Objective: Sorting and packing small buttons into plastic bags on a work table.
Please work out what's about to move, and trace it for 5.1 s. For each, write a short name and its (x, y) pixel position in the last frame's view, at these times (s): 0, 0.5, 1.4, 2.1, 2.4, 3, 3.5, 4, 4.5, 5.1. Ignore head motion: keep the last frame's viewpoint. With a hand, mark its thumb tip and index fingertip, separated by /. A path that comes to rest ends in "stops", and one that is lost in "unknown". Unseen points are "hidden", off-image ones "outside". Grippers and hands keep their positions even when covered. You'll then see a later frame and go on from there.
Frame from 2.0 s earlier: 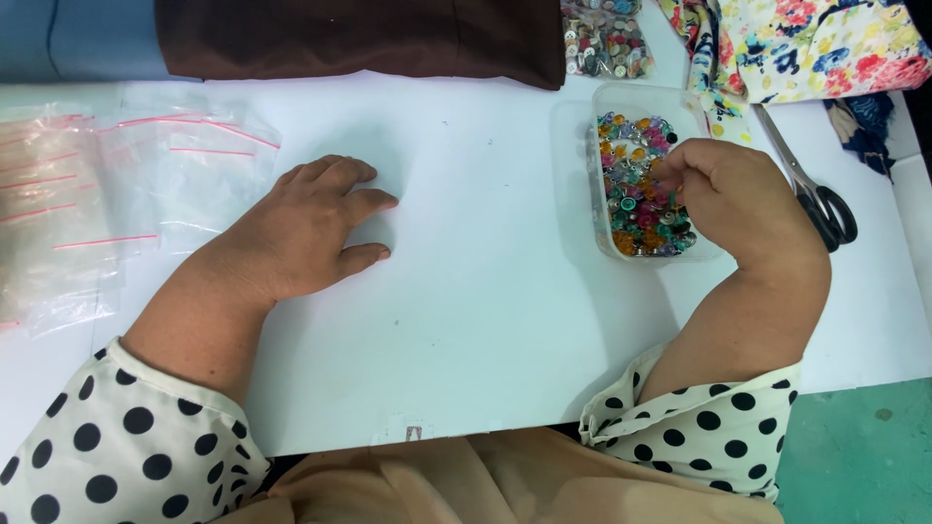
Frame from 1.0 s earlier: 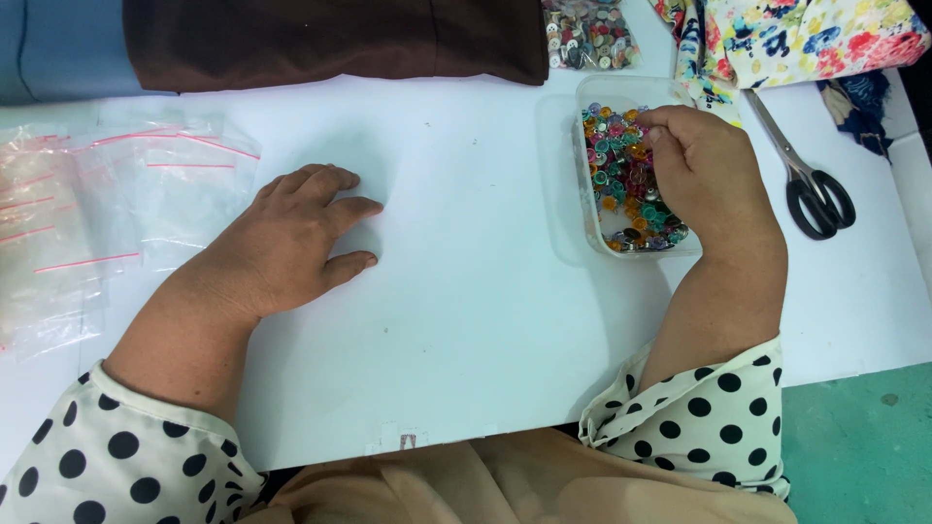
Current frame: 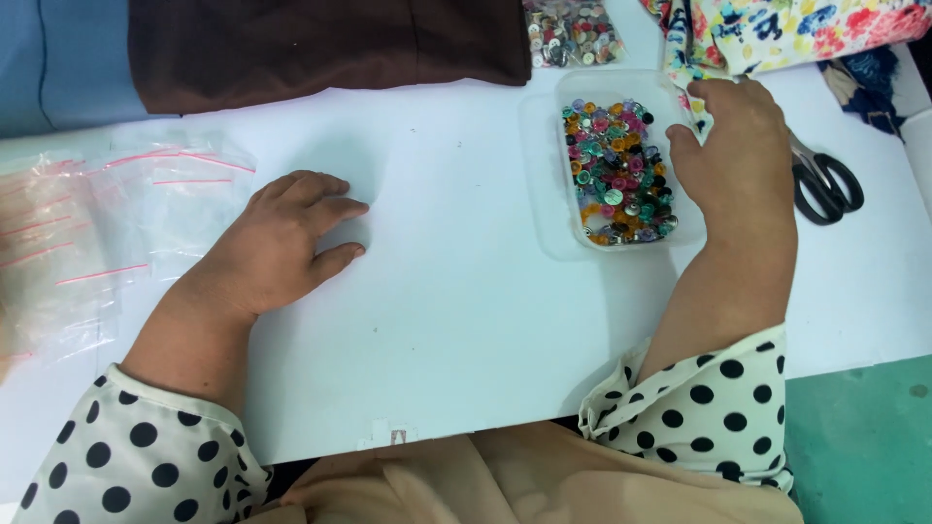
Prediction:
clear plastic tub of colorful buttons: (620, 160) (579, 191) (585, 186) stops
round metal button with dark rim: hidden hidden hidden hidden (452, 282) (430, 270) stops
round metal button with dark rim: hidden hidden hidden hidden hidden hidden hidden hidden (379, 237) (396, 260)
left hand: (354, 251)/(360, 209) (488, 267)/(498, 241) (559, 191)/(556, 208) (416, 266)/(407, 271) (411, 262)/(397, 270) (429, 234)/(439, 227) (571, 233)/(569, 237) (547, 212)/(540, 233) (369, 232)/(368, 240) (367, 251)/(373, 267)
right hand: (673, 128)/(695, 87) (635, 176)/(619, 126) (605, 227)/(598, 224) (458, 268)/(460, 295) (467, 267)/(465, 283) (640, 170)/(628, 168) (631, 204)/(630, 215) (622, 203)/(616, 216) (429, 256)/(436, 262) (418, 258)/(417, 259)

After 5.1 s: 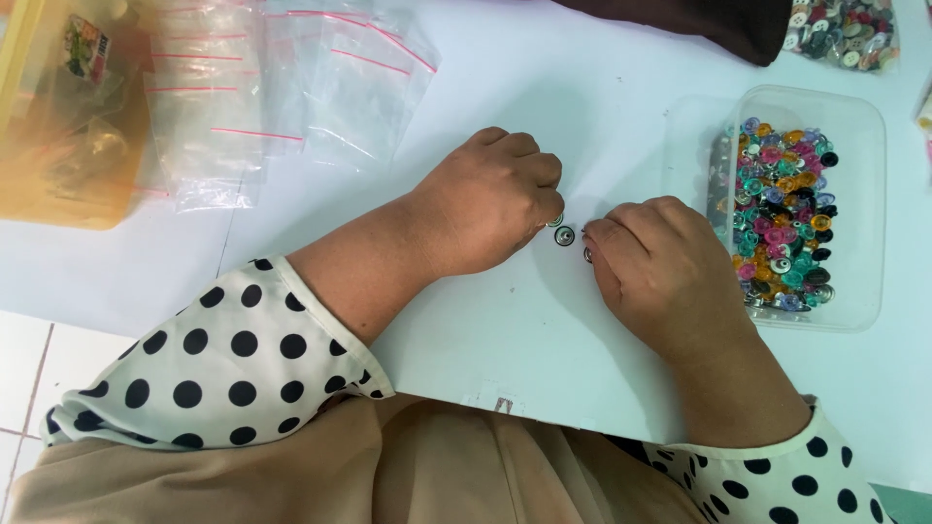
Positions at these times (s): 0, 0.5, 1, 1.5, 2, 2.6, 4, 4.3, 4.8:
round metal button with dark rim: (564, 234) (564, 234) (567, 226) (567, 230) (546, 223) hidden (567, 238) stops
round metal button with dark rim: (585, 233) (588, 238) (587, 238) (586, 238) (566, 234) hidden (584, 237) stops
left hand: (526, 199)/(526, 218) (547, 242)/(555, 205) (556, 238)/(549, 221) (556, 240)/(549, 218) (550, 236)/(550, 215) (546, 230)/(549, 208) (571, 220)/(575, 201) (574, 213)/(583, 192) (747, 206)/(734, 215)
right hand: (594, 229)/(594, 230) (582, 251)/(588, 225) (591, 258)/(577, 231) (599, 250)/(578, 227) (592, 250)/(578, 233) (596, 262)/(583, 255) (757, 197)/(784, 193) (757, 194)/(770, 180) (823, 185)/(835, 192)

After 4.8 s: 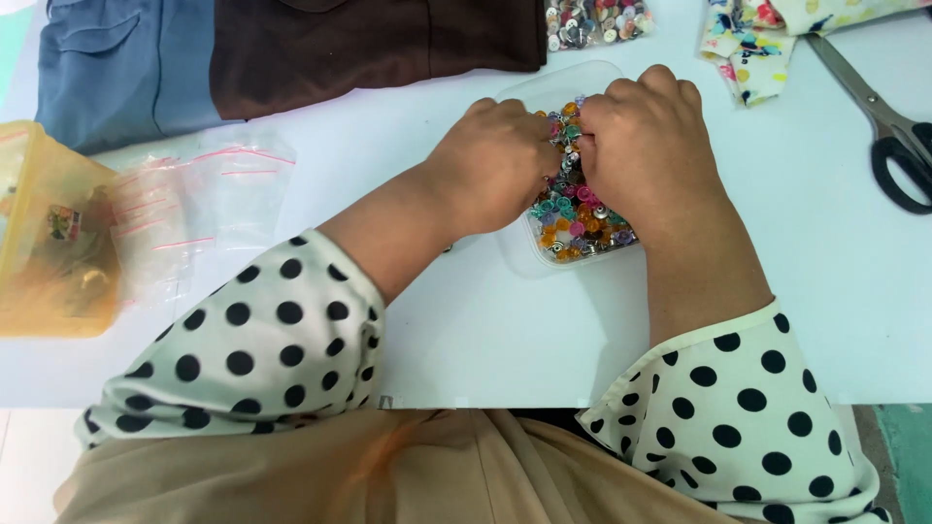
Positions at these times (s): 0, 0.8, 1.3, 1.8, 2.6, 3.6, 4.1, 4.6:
left hand: (535, 175)/(526, 185) (414, 181)/(421, 195) (366, 239)/(373, 244) (376, 241)/(385, 235) (384, 254)/(388, 235) (395, 253)/(391, 233) (380, 253)/(391, 236) (372, 232)/(389, 217)
right hand: (592, 137)/(599, 140) (562, 101)/(574, 101) (428, 199)/(423, 214) (413, 230)/(392, 210) (413, 246)/(384, 221) (415, 234)/(389, 216) (419, 218)/(388, 214) (586, 111)/(559, 106)

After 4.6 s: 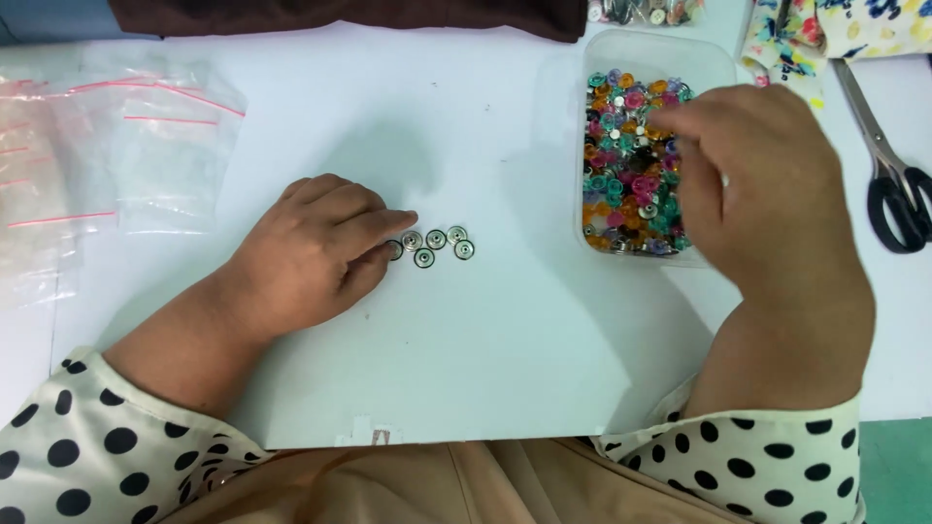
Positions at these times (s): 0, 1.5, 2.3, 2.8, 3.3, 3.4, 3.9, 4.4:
round metal button with dark rim: hidden hidden (454, 281) (441, 267) stops
left hand: (380, 235)/(408, 220) (603, 155)/(597, 170) (374, 228)/(367, 248) (384, 230)/(383, 218) (399, 283)/(403, 229) (401, 286)/(406, 230) (401, 277)/(401, 230) (368, 253)/(383, 229)
right hand: (697, 133)/(662, 119) (661, 152)/(648, 152) (449, 270)/(444, 269) (443, 263)/(438, 239) (434, 281)/(440, 224) (441, 282)/(442, 224) (466, 243)/(439, 225) (440, 277)/(439, 233)

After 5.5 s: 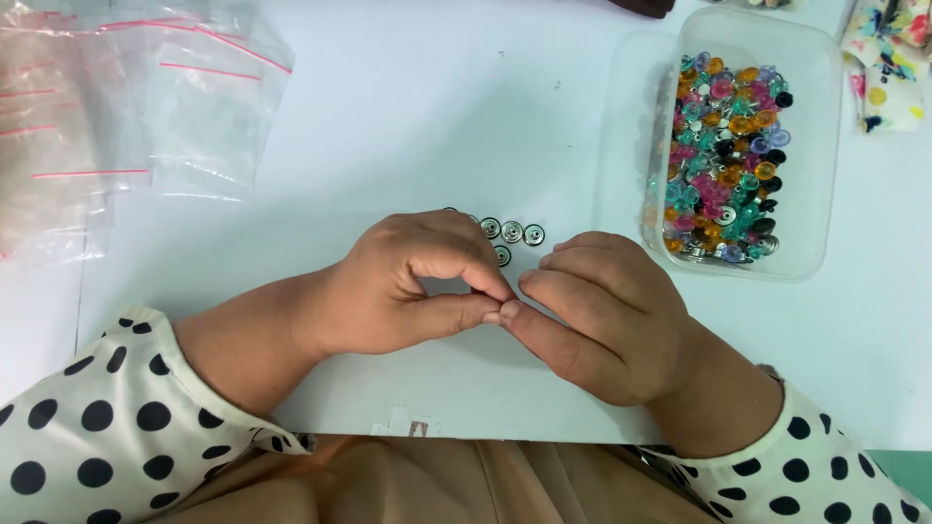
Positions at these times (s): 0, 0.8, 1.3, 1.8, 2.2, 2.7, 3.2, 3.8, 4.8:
round metal button with dark rim: (489, 227) (489, 227) (489, 227) (489, 227) (489, 227) (489, 227) (489, 227) (489, 227) (472, 239)
round metal button with dark rim: (511, 231) (511, 231) (511, 231) (511, 231) (511, 231) (511, 231) (511, 231) (511, 231) (492, 239)
round metal button with dark rim: hidden (534, 233) (530, 241) (527, 248) (529, 249) (528, 253) (527, 256) stops
round metal button with dark rim: (533, 234) (533, 234) (504, 235) (501, 240) (501, 241) (501, 244) (501, 244) (504, 241) (500, 251)
left hand: (502, 310)/(509, 299) (478, 248)/(486, 198) (492, 271)/(496, 216) (490, 269)/(495, 225) (486, 267)/(498, 226) (473, 271)/(484, 224) (463, 266)/(477, 217) (456, 257)/(463, 226) (482, 261)/(477, 233)
right hand: (518, 301)/(514, 302) (758, 135)/(775, 101) (533, 233)/(509, 220) (544, 239)/(506, 226) (547, 238)/(512, 221) (547, 241)/(513, 226) (546, 253)/(516, 232) (537, 265)/(524, 244) (509, 264)/(497, 233)

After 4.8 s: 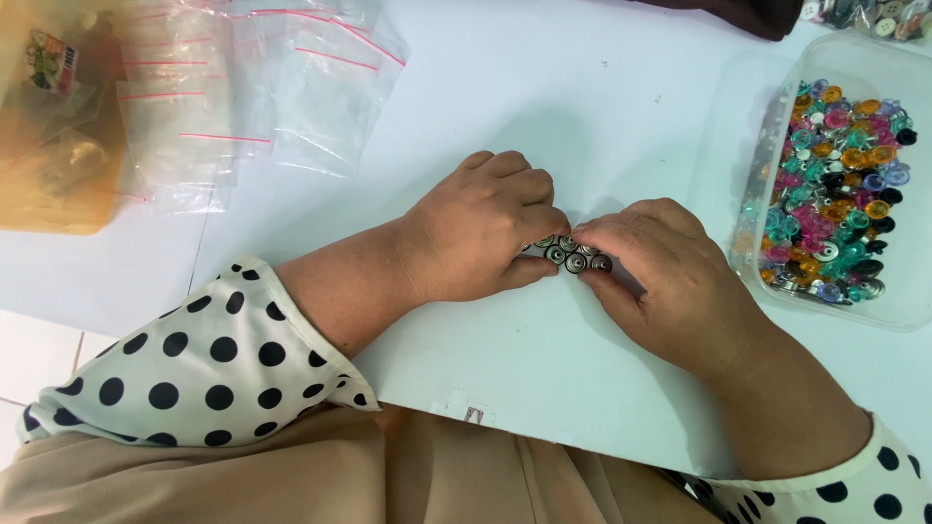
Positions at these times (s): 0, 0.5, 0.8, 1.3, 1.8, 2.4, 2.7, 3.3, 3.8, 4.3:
round metal button with dark rim: (555, 255) (555, 255) (556, 255) (558, 255) (560, 256) (560, 257) (562, 260) (560, 260) (557, 258) (517, 238)
left hand: (555, 262)/(555, 234) (552, 264)/(555, 236) (554, 261)/(552, 238) (552, 263)/(557, 236) (553, 254)/(559, 245) (556, 264)/(576, 238) (557, 257)/(579, 243) (560, 253)/(571, 246) (556, 255)/(576, 239) (509, 245)/(517, 216)
right hand: (584, 267)/(578, 236) (579, 274)/(578, 238) (570, 266)/(571, 238) (605, 253)/(587, 247) (624, 245)/(582, 255) (641, 237)/(598, 244) (644, 236)/(603, 241) (645, 239)/(607, 244) (650, 237)/(607, 240) (564, 252)/(566, 247)

